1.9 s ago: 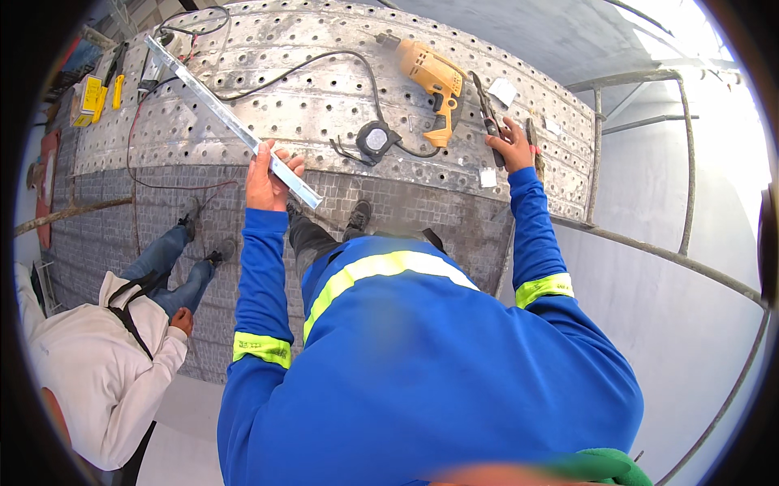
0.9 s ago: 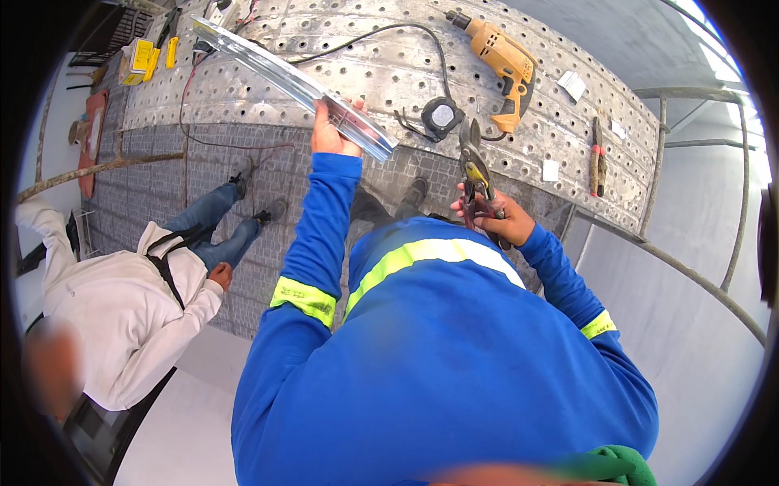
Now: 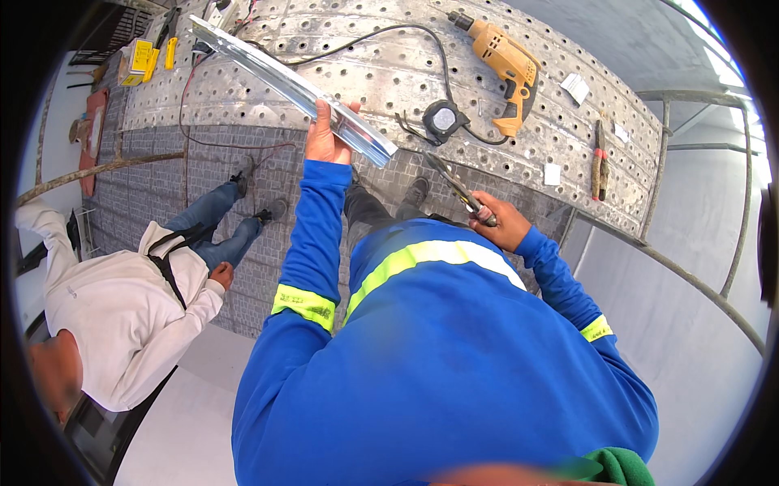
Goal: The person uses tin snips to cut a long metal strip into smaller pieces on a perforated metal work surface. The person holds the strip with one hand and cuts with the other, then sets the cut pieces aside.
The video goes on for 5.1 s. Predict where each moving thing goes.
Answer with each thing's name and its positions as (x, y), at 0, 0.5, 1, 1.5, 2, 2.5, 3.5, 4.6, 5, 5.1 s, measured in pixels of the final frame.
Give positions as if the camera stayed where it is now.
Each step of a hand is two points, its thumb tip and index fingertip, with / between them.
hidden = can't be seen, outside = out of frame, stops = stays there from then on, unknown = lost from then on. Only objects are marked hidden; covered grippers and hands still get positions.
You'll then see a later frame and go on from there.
long silver metal channel strip: (292, 85) (285, 87) (293, 91) (297, 94) (301, 94) (315, 98) stops
tin snips with dark red handles: (463, 192) (441, 189) (438, 191) (441, 191) (441, 188) (441, 188) (442, 188) (438, 185) stops
left hand: (315, 100)/(333, 100) (296, 101)/(332, 81) (297, 110)/(338, 82) (306, 106)/(341, 81) (306, 107)/(343, 80) (317, 99)/(343, 85) (321, 99)/(342, 86) stops
right hand: (473, 224)/(468, 196) (461, 226)/(454, 197) (460, 227)/(451, 200) (457, 228)/(455, 203) (456, 227)/(457, 197) (457, 229)/(459, 203) (455, 228)/(460, 198) (448, 225)/(459, 204) (441, 220)/(454, 201) (442, 220)/(455, 201)

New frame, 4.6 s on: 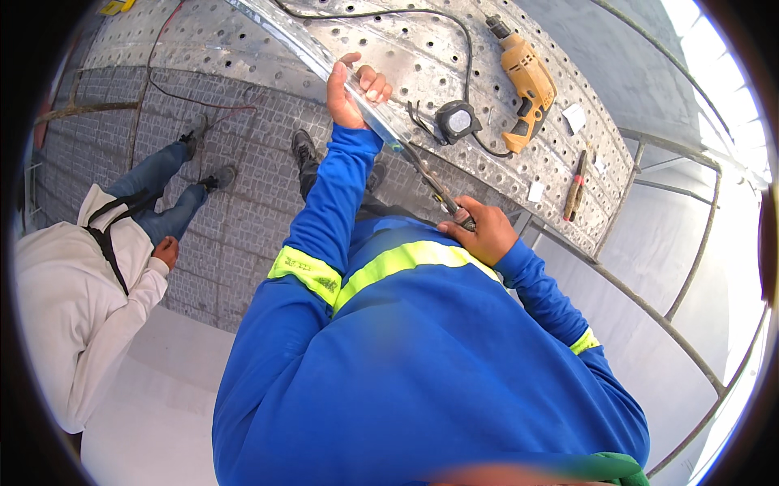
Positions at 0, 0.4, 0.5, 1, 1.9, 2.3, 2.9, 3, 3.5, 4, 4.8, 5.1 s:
long silver metal channel strip: (319, 62) (316, 60) (316, 59) (312, 56) (316, 58) (314, 55) (294, 30) (294, 30) (293, 30) (295, 27) (311, 7) outside
tin snips with dark red handles: (436, 186) (432, 181) (433, 181) (435, 178) (435, 175) (432, 177) (427, 175) (427, 176) (427, 175) (426, 173) (427, 189) (448, 190)
left hand: (333, 67)/(358, 55) (334, 66)/(357, 55) (334, 67)/(357, 55) (338, 66)/(359, 56) (344, 67)/(362, 56) (343, 67)/(362, 56) (343, 68)/(359, 55) (341, 68)/(360, 55) (341, 69)/(359, 56) (342, 66)/(359, 51) (315, 42)/(350, 24) (281, 23)/outside
right hand: (443, 229)/(452, 208) (439, 224)/(448, 204) (438, 224)/(449, 204) (440, 219)/(450, 200) (440, 217)/(453, 198) (434, 215)/(446, 203) (432, 218)/(447, 202) (432, 218)/(446, 202) (433, 219)/(444, 200) (432, 213)/(450, 202) (436, 235)/(442, 195) (453, 233)/(463, 191)

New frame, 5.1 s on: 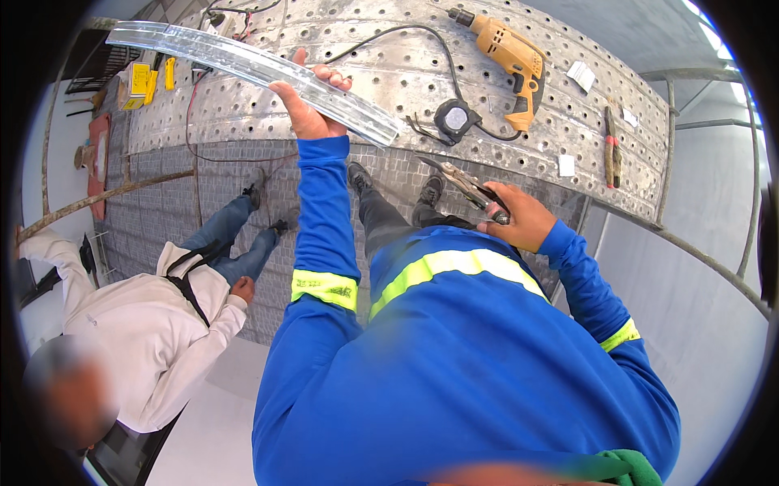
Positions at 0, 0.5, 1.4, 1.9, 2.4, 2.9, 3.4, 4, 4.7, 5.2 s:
long silver metal channel strip: (262, 67) (281, 82) (261, 72) (267, 73) (278, 74) (280, 74) (279, 75) (281, 68) (293, 60) (295, 57)
tin snips with dark red handles: (467, 187) (442, 188) (434, 181) (436, 179) (437, 179) (439, 179) (439, 179) (441, 175) (442, 170) (443, 166)
left hand: (266, 95)/(304, 54) (245, 111)/(298, 48) (239, 101)/(276, 41) (238, 102)/(286, 36) (240, 97)/(289, 35) (244, 99)/(294, 35) (244, 99)/(295, 34) (252, 92)/(305, 32) (264, 78)/(320, 26) (270, 74)/(324, 26)
right hand: (481, 227)/(485, 184) (470, 239)/(460, 197) (454, 233)/(450, 190) (452, 227)/(445, 194) (454, 225)/(449, 190) (455, 226)/(449, 185) (454, 225)/(449, 187) (452, 224)/(458, 201) (451, 220)/(460, 197) (453, 212)/(460, 196)

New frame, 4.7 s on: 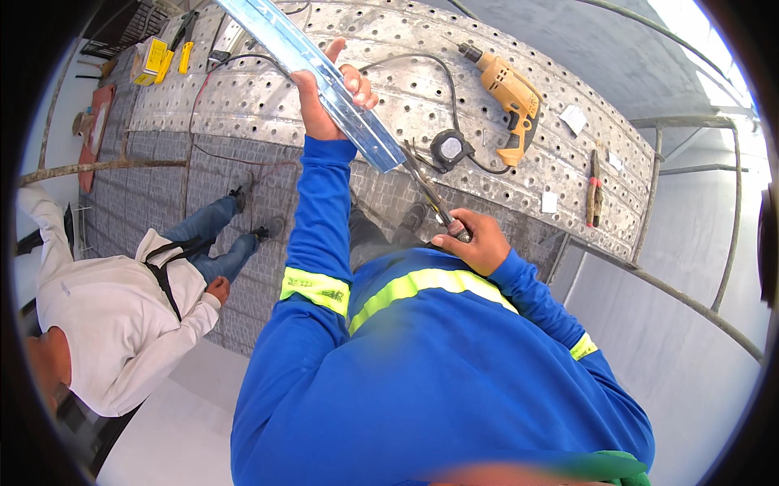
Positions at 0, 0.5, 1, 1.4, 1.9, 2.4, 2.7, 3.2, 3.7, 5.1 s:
long silver metal channel strip: (313, 68) (315, 65) (316, 69) (318, 66) (325, 70) (341, 80) (321, 80) (327, 83) (342, 86) (364, 95)
tin snips with dark red handles: (432, 194) (434, 191) (434, 192) (434, 191) (433, 197) (433, 208) (439, 200) (439, 206) (436, 210) (436, 224)
left hand: (283, 80)/(343, 40) (290, 77)/(347, 41) (292, 82)/(348, 45) (293, 78)/(350, 42) (327, 68)/(333, 54) (342, 73)/(348, 76) (327, 75)/(331, 77) (335, 79)/(337, 81) (345, 75)/(349, 76) (373, 90)/(375, 87)
right hand: (436, 242)/(446, 222) (439, 235)/(446, 222) (439, 239)/(449, 221) (438, 235)/(459, 229) (439, 231)/(443, 230) (448, 227)/(448, 241) (452, 218)/(449, 231) (452, 222)/(460, 239) (454, 227)/(460, 242) (449, 244)/(459, 249)

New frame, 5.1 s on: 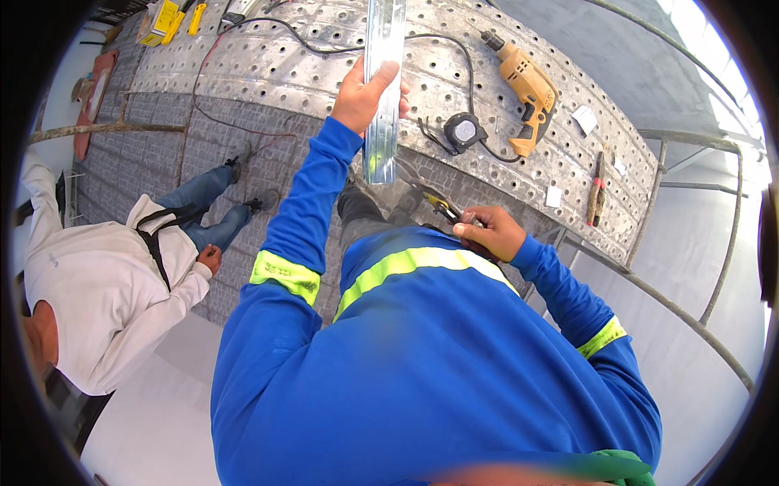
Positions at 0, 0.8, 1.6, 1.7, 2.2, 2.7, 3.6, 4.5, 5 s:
long silver metal channel strip: (385, 68) (397, 65) (412, 66) (413, 67) (426, 65) (436, 68) (453, 65) (445, 68) (447, 68)
left hand: (395, 64)/(396, 61) (409, 63)/(408, 61) (421, 65)/(424, 65) (423, 69)/(424, 69) (425, 88)/(426, 87) (438, 90)/(437, 90) (444, 96)/(441, 92) (443, 92)/(441, 95) (447, 90)/(442, 94)
right hand: (456, 226)/(464, 233) (468, 221)/(470, 236) (470, 218)/(475, 234) (467, 219)/(474, 234) (458, 232)/(461, 224) (465, 226)/(460, 215) (463, 226)/(462, 207) (457, 236)/(464, 207) (459, 229)/(459, 206)

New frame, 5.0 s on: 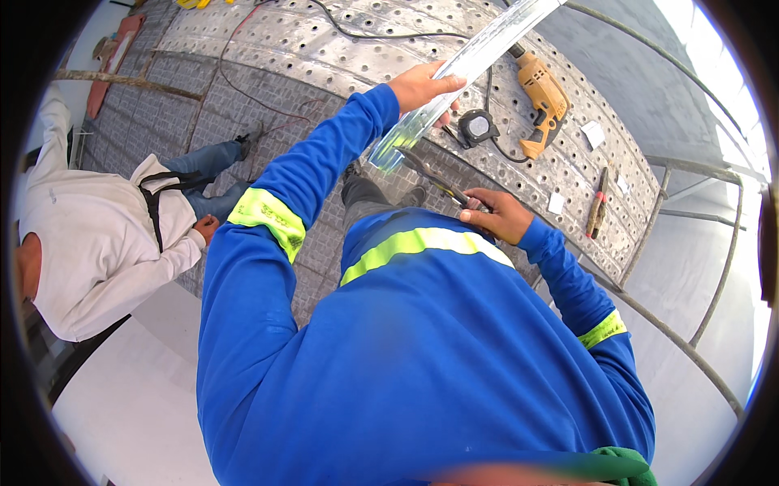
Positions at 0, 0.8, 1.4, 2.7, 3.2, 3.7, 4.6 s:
long silver metal channel strip: (470, 63) (480, 65) (485, 66) (485, 67) (487, 63) (427, 33) outside
tin snips with dark red handles: (450, 191) (448, 191) (447, 191) (445, 187) (443, 183) (581, 160) (582, 141)
left hand: (468, 82)/(462, 87) (468, 89)/(464, 91) (476, 91)/(470, 101) (477, 95)/(472, 92) (478, 94)/(474, 88) (432, 28)/(432, 38) (445, 13)/(432, 14)
right hand: (463, 218)/(465, 198) (461, 223)/(469, 197) (463, 218)/(462, 198) (460, 221)/(463, 197) (456, 219)/(463, 189) (559, 183)/(573, 177) (546, 166)/(568, 150)

